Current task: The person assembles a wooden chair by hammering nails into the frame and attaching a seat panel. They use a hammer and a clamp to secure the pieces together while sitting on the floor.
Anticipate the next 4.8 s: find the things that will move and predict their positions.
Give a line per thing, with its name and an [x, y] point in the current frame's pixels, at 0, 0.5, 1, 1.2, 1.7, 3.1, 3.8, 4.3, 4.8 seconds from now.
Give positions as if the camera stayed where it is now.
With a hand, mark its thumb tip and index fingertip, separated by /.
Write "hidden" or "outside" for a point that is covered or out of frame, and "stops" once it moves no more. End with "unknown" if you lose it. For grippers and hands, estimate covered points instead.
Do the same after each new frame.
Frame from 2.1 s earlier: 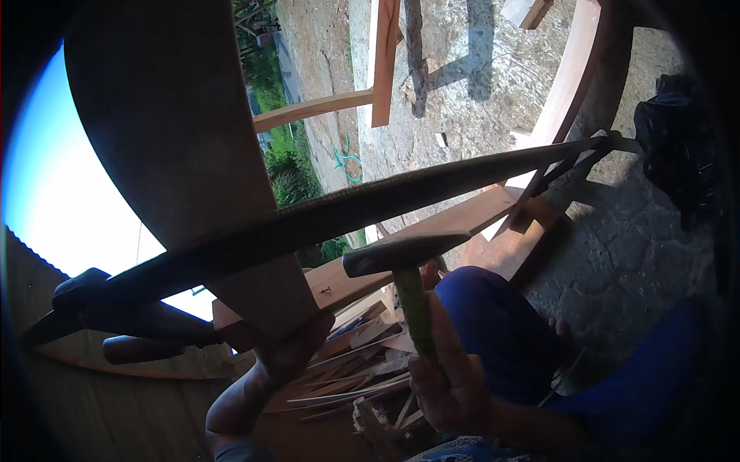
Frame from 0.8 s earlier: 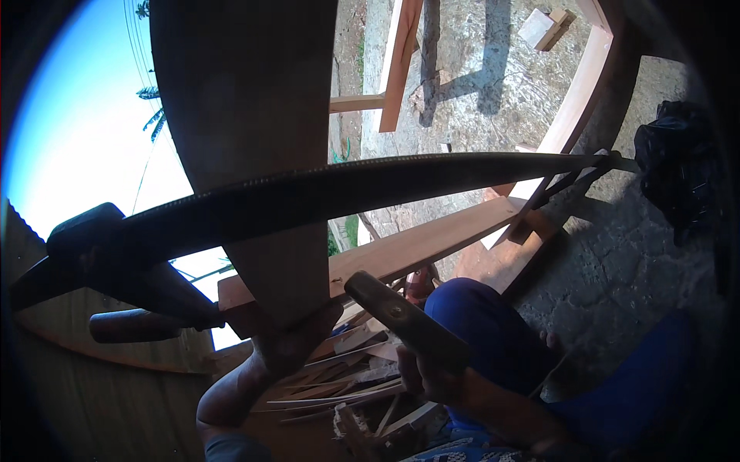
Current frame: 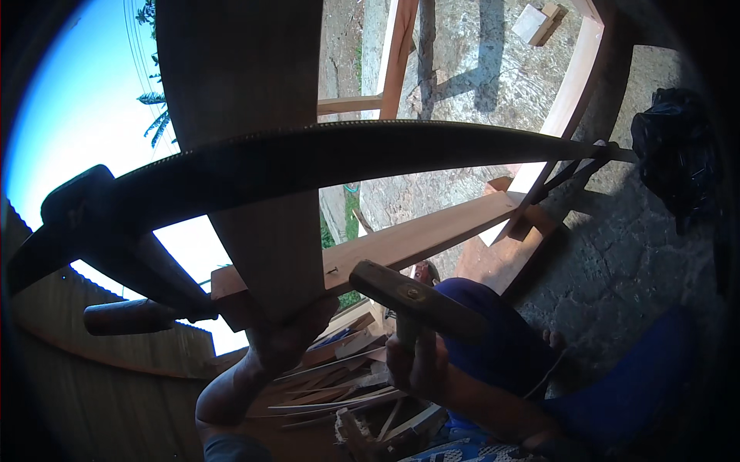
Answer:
green-handled hammer: [408, 320] [391, 296] [426, 272] [435, 255] [420, 260] [405, 314] [460, 261] [468, 258] [429, 301]
left hand: [329, 311]/[318, 288] [327, 316]/[316, 292] [330, 318]/[317, 290] [332, 319]/[320, 290] [327, 323]/[319, 297] [335, 315]/[325, 295] [332, 316]/[327, 300] [334, 316]/[326, 294] [334, 314]/[324, 291]
right hand: [379, 340]/[399, 304] [385, 341]/[398, 298] [427, 333]/[445, 272] [443, 333]/[442, 263] [438, 339]/[434, 266] [408, 352]/[407, 310] [441, 347]/[449, 280] [436, 347]/[452, 276] [414, 353]/[427, 301]

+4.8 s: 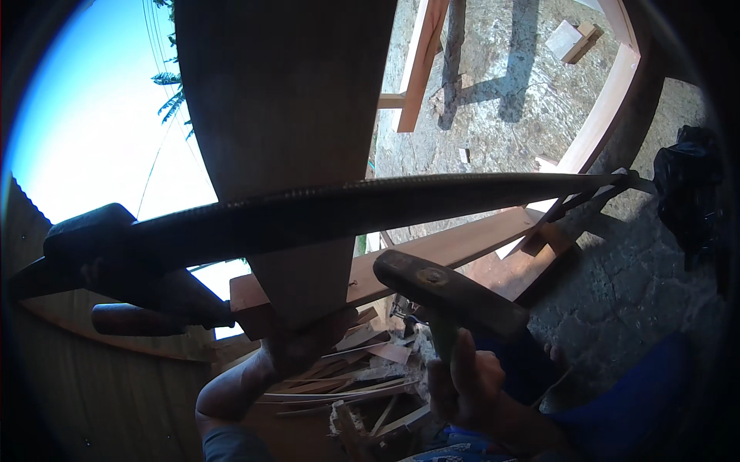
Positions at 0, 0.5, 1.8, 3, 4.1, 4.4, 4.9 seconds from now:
green-handled hammer: [442, 318] [412, 316] [429, 286] [433, 322] [479, 265] [459, 282] [443, 292]
right hand: [422, 364]/[442, 320] [425, 373]/[432, 328] [443, 356]/[453, 288] [417, 359]/[429, 328] [464, 344]/[471, 279] [446, 361]/[456, 299] [435, 368]/[456, 305]

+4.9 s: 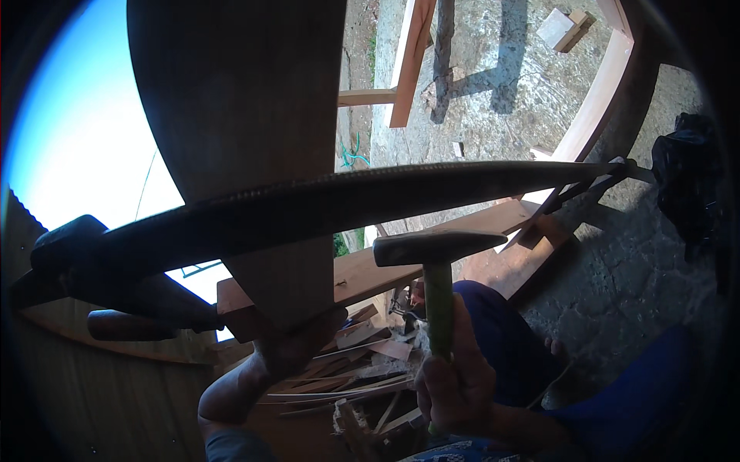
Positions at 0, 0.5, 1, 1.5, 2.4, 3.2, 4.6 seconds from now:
green-handled hammer: [438, 290] [409, 302] [393, 320] [399, 301] [432, 275] [416, 295] [424, 259]
right hand: [431, 367]/[452, 303] [413, 370]/[437, 311] [393, 365]/[394, 335] [394, 345]/[398, 316] [433, 358]/[437, 291] [420, 365]/[435, 301] [454, 333]/[450, 262]

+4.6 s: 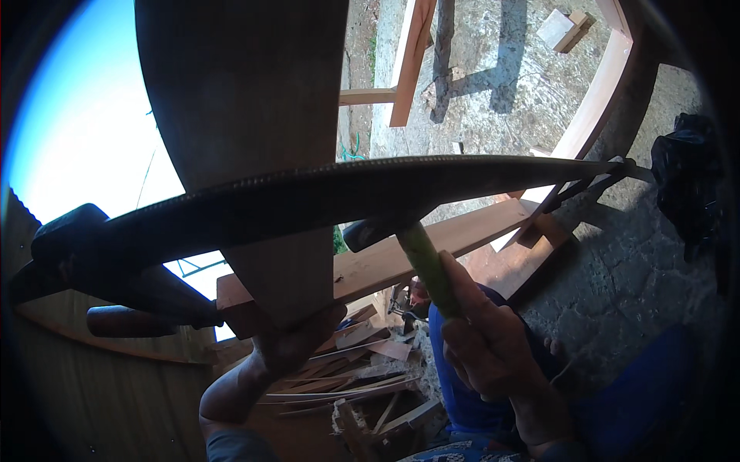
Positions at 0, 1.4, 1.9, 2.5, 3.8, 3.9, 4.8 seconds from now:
green-handled hammer: [423, 256] [482, 243] [425, 275] [441, 274] [387, 291] [421, 277] [479, 268]
right hand: [453, 330]/[449, 259] [477, 318]/[480, 253] [429, 346]/[432, 283] [433, 357]/[443, 287] [416, 359]/[436, 288] [430, 359]/[447, 285] [439, 352]/[457, 279]

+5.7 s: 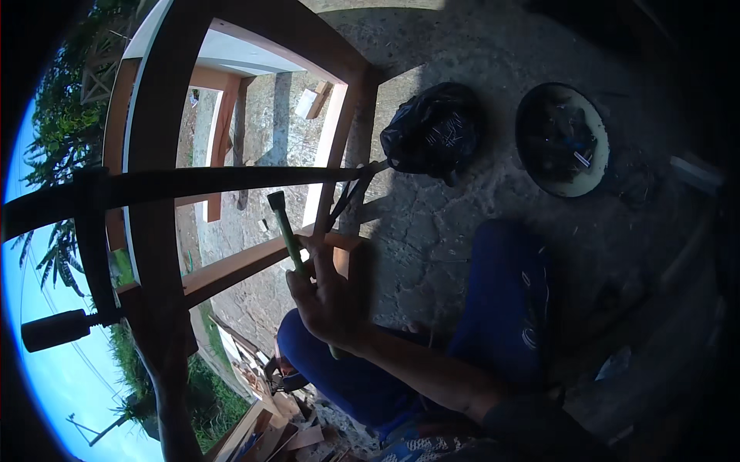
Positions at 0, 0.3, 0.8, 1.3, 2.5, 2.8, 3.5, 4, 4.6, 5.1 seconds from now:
green-handled hammer: [291, 245] [434, 210] [429, 199] [361, 242] [295, 236] [298, 236] [289, 218] [313, 244] [309, 246] [290, 257]
long metal nail: hidden hidden hidden [241, 256] [229, 263] [234, 277] [225, 261] [225, 261] [224, 260] [218, 265]
left hand: [179, 314]/[150, 286] [255, 332]/[226, 336] [458, 258]/[454, 242] [250, 258]/[256, 257] [220, 260]/[227, 251] [238, 267]/[247, 262] [235, 273]/[234, 246] [233, 277]/[234, 247] stops
right hand: [291, 277]/[297, 241] [425, 220]/[432, 190] [423, 215]/[423, 185] [359, 266]/[351, 250] [279, 263]/[273, 265] [269, 256]/[260, 261] [281, 220]/[275, 236] [316, 249]/[302, 248] [318, 256]/[306, 236] [306, 272]/[287, 246]

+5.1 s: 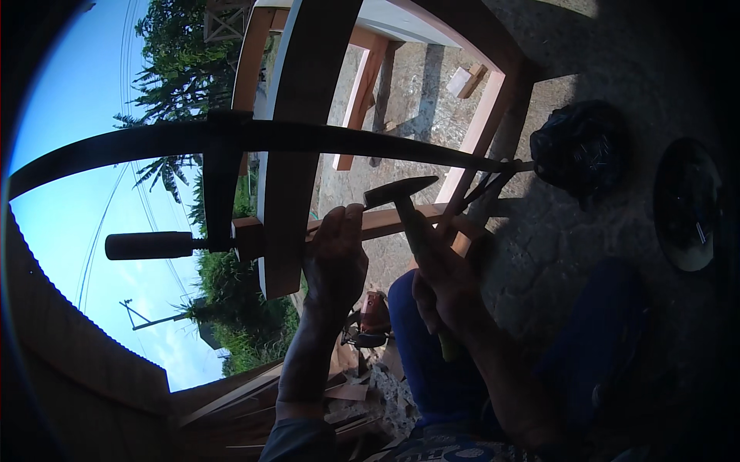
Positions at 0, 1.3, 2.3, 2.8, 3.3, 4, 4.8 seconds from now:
green-handled hammer: [415, 233] [436, 227] [434, 225] [454, 217] [450, 223] [437, 226] [417, 236]
right hand: [427, 253]/[415, 221] [443, 246]/[440, 215] [435, 247]/[432, 214] [438, 246]/[438, 213] [434, 254]/[435, 218] [435, 249]/[437, 216] [424, 261]/[426, 220]

